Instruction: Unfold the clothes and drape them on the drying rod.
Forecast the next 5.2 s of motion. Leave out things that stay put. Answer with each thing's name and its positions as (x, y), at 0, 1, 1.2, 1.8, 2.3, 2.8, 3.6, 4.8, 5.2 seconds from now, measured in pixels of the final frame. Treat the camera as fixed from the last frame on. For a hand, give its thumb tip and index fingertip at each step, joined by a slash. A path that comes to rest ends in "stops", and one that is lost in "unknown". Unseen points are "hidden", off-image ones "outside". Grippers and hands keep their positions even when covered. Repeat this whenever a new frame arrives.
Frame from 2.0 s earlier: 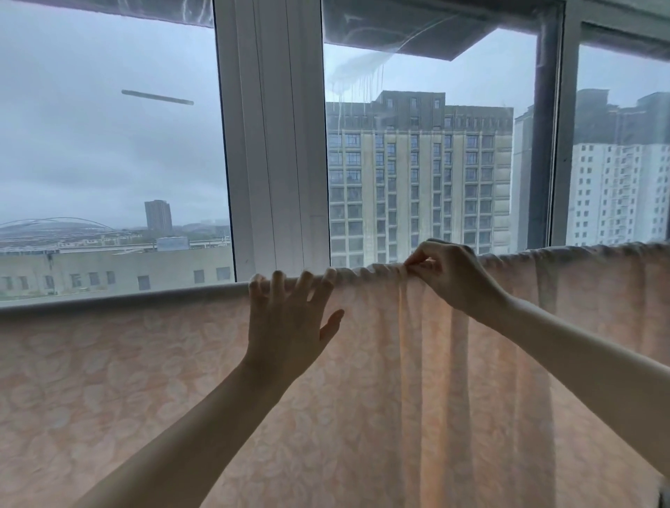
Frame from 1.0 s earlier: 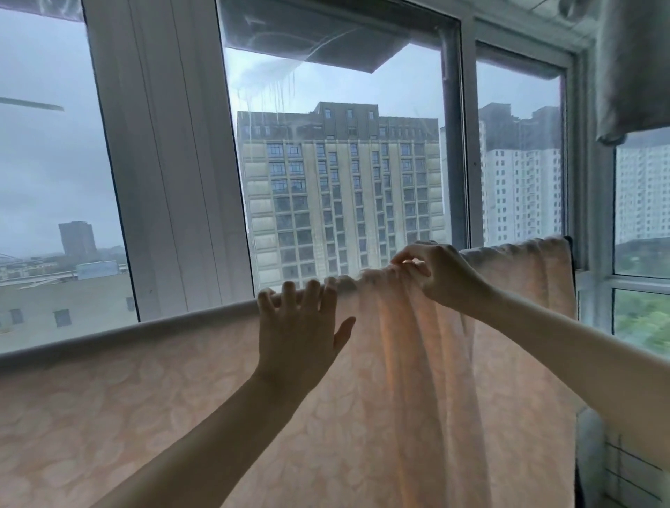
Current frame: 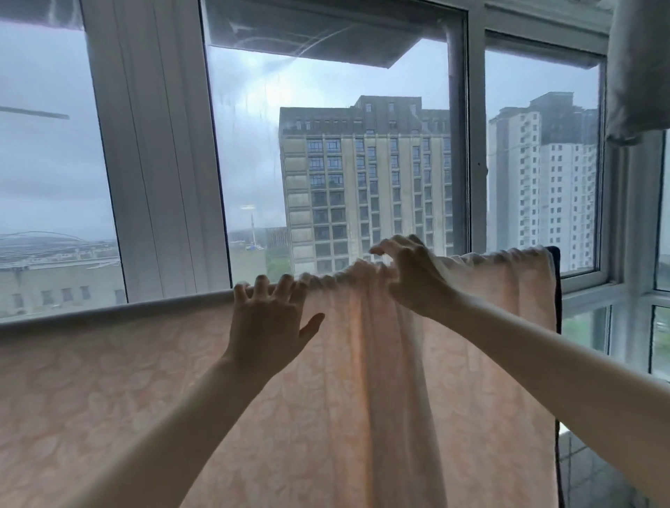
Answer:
pink leaf-patterned sheet with dark trim: (314, 396) (340, 381) (342, 378) (349, 370) (349, 370) (366, 373) (385, 366) (396, 358) (418, 356)
left hand: (320, 313)/(297, 280) (369, 299)/(343, 274) (369, 297)/(343, 274) (360, 295)/(338, 275) (354, 293)/(337, 273) (399, 290)/(376, 266) (417, 294)/(388, 263) (427, 291)/(396, 263) (463, 280)/(428, 261)
right hand: (376, 263)/(371, 251) (390, 260)/(378, 253) (392, 263)/(385, 261) (452, 245)/(450, 245) (405, 248)/(404, 248) (426, 252)/(423, 253) (457, 244)/(450, 250) (457, 252)/(452, 249) (459, 251)/(454, 248)

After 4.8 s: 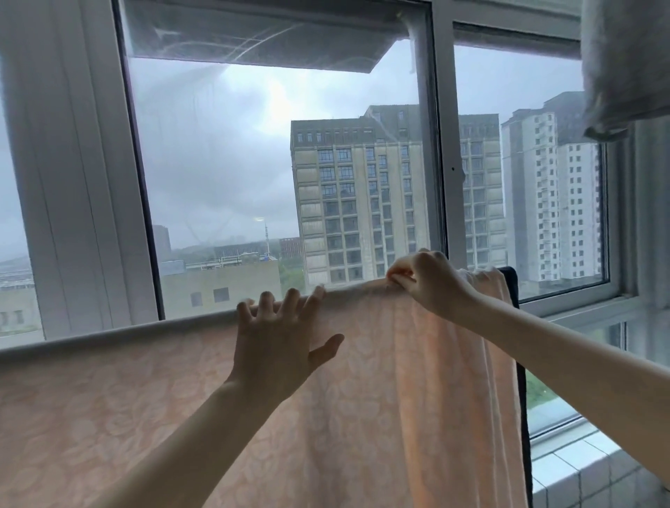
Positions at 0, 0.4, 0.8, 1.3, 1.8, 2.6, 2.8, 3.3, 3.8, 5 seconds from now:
pink leaf-patterned sheet with dark trim: (298, 419) (329, 416) (338, 407) (368, 402) (383, 395) (372, 396) (374, 391) (378, 390) (382, 389) (385, 400)
left hand: (338, 332)/(310, 293) (384, 317)/(354, 290) (392, 313)/(364, 293) (417, 288)/(396, 286) (416, 287)/(391, 287) (407, 286)/(387, 287) (408, 284)/(387, 284) (407, 285)/(385, 285) (401, 285)/(381, 287) (392, 290)/(380, 282)
right hand: (391, 278)/(386, 274) (392, 277)/(387, 273) (445, 269)/(433, 270) (477, 274)/(471, 274) (500, 246)/(491, 246) (493, 234)/(487, 240) (503, 258)/(498, 262) (453, 271)/(448, 270) (487, 263)/(486, 264) (475, 267)/(472, 275)

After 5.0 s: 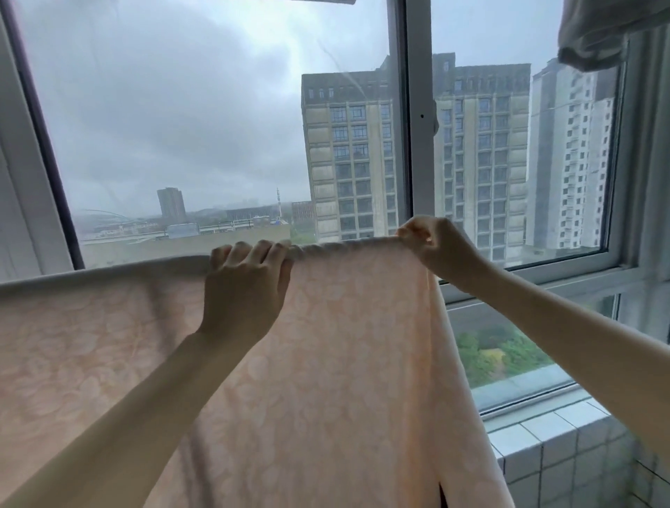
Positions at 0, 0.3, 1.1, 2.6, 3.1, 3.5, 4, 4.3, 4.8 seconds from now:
pink leaf-patterned sheet with dark trim: (267, 382) (286, 384) (307, 422) (233, 450) (179, 450) (100, 478) (111, 480) (91, 493) outside
left hand: (285, 258)/(279, 248) (326, 253)/(319, 243) (300, 285)/(293, 251) (210, 457)/(191, 502) (199, 492)/(199, 503) (179, 500)/(158, 507) outside outside outside
right hand: (399, 232)/(398, 240) (413, 273)/(417, 251) (425, 309)/(418, 308) (338, 423)/(378, 438) (182, 480)/(219, 450) (176, 442)/(190, 469) (189, 450)/(202, 480) (192, 471)/(210, 503) (198, 486)/outside

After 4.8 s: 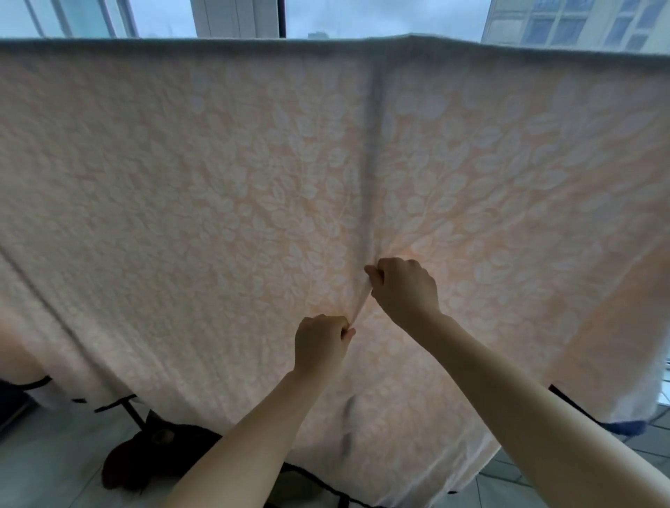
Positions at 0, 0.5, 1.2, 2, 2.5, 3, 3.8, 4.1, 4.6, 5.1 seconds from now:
pink leaf-patterned sheet with dark trim: (293, 251) (297, 266) (253, 235) (253, 221) (248, 213) (231, 203) (142, 177) (129, 171) (98, 167) (96, 170)
left hand: (355, 326)/(344, 334) (282, 209)/(265, 200) (233, 58)/(226, 48) (238, 99)/(233, 100) (232, 107)/(229, 105) (233, 120)/(230, 112) (43, 39)/(52, 35) (32, 28)/(39, 32) unknown
right hand: (370, 262)/(379, 289) (367, 246)/(378, 273) (369, 245)/(376, 267) (375, 163)/(387, 186) (369, 46)/(374, 49) (264, 53)/(251, 27) (209, 64)/(216, 46) (102, 46)/(123, 46) (83, 41)/(95, 48) (59, 39)/(78, 37)

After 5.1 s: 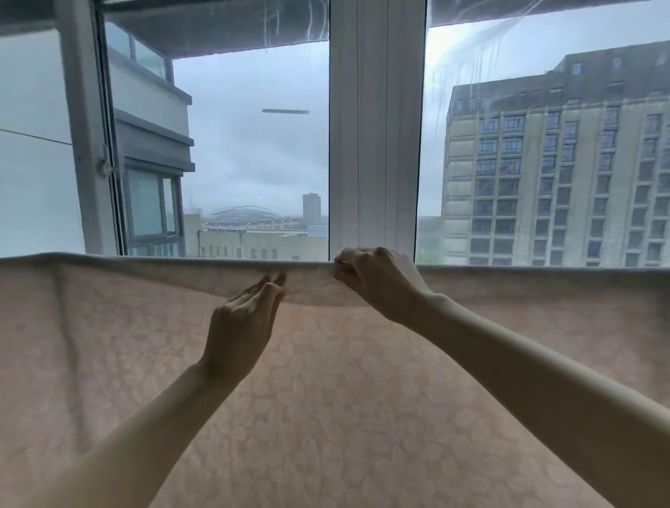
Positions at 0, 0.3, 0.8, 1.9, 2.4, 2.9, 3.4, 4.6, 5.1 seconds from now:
pink leaf-patterned sheet with dark trim: (345, 388) (342, 390) (339, 380) (215, 369) (198, 370) (206, 371) (209, 378) (166, 371) (114, 363)
left hand: (282, 295)/(277, 296) (275, 267)/(267, 276) (224, 266)/(223, 255) (168, 263)/(175, 250) (138, 257)/(137, 261) (150, 282)/(151, 278) (167, 301)/(166, 300) (116, 249)/(116, 244) (78, 262)/(90, 253)
right hand: (333, 268)/(339, 262) (332, 273)/(341, 263) (335, 275)/(342, 262) (218, 256)/(227, 261) (217, 240)/(223, 247) (224, 244)/(227, 247) (205, 268)/(215, 254) (144, 253)/(161, 270) (127, 274)/(130, 269)

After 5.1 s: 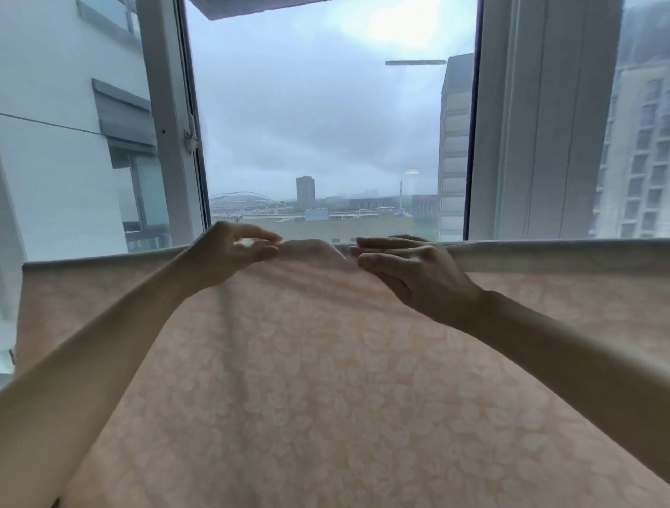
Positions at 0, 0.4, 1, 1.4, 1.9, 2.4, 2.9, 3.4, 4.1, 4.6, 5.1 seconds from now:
pink leaf-patterned sheet with dark trim: (366, 382) (360, 380) (333, 379) (295, 380) (294, 379) (269, 375) (245, 370) (188, 371) (160, 368) (149, 365) (142, 369)
left hand: (282, 251)/(285, 239) (268, 244)/(270, 238) (251, 281)/(248, 272) (211, 257)/(213, 250) (172, 242)/(171, 255) (142, 278)/(148, 279) (153, 290)/(158, 289) (115, 237)/(119, 236) (93, 252)/(59, 264) (38, 246)/(44, 253) (21, 272)/(27, 275)
right hand: (363, 264)/(355, 258) (367, 274)/(351, 264) (261, 257)/(262, 245) (243, 246)/(256, 247) (245, 238)/(258, 251) (225, 245)/(230, 248) (172, 256)/(188, 244) (152, 257)/(164, 260) (112, 251)/(131, 264) (106, 233)/(117, 242) (104, 254)/(116, 256)

